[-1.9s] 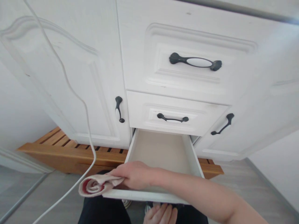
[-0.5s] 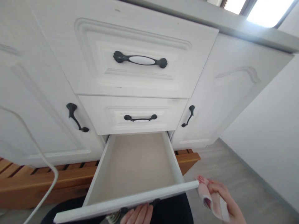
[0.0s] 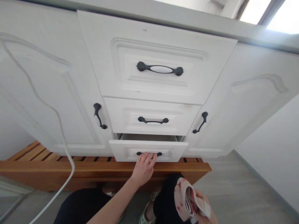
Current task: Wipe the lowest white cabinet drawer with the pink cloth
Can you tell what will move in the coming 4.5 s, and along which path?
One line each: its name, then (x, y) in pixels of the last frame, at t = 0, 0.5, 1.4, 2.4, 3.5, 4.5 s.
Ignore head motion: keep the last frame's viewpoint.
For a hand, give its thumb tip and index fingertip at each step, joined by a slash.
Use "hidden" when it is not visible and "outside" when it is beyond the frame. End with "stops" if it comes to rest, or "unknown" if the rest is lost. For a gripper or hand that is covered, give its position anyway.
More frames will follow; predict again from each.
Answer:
pink patterned cloth: (188, 200) (185, 180) (109, 142) (166, 157) (134, 158) (115, 158)
left hand: (153, 165)/(157, 155) (153, 157)/(157, 146) unknown
right hand: (191, 204)/(190, 194) (190, 184)/(189, 177) (112, 146)/(104, 142) (174, 155)/(164, 152) (135, 156)/(131, 155) (119, 155)/(110, 154)

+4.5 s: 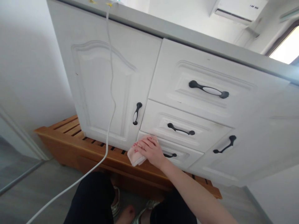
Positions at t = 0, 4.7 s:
pink patterned cloth: (139, 153) (167, 198)
left hand: (131, 214)/(135, 215) (134, 209)/(136, 203)
right hand: (142, 152)/(135, 148) (171, 191)/(167, 184)

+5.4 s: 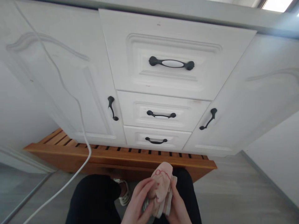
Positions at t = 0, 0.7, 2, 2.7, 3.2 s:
pink patterned cloth: (161, 188) (144, 189) (149, 193) (155, 185) (155, 191)
left hand: (149, 202)/(154, 184) (138, 176)/(143, 170) (134, 173)/(142, 167) (140, 183)/(148, 179) (145, 185)/(144, 184)
right hand: (172, 179)/(157, 178) (168, 195)/(168, 180) (161, 199)/(154, 184) (168, 187)/(163, 174) (171, 188)/(167, 176)

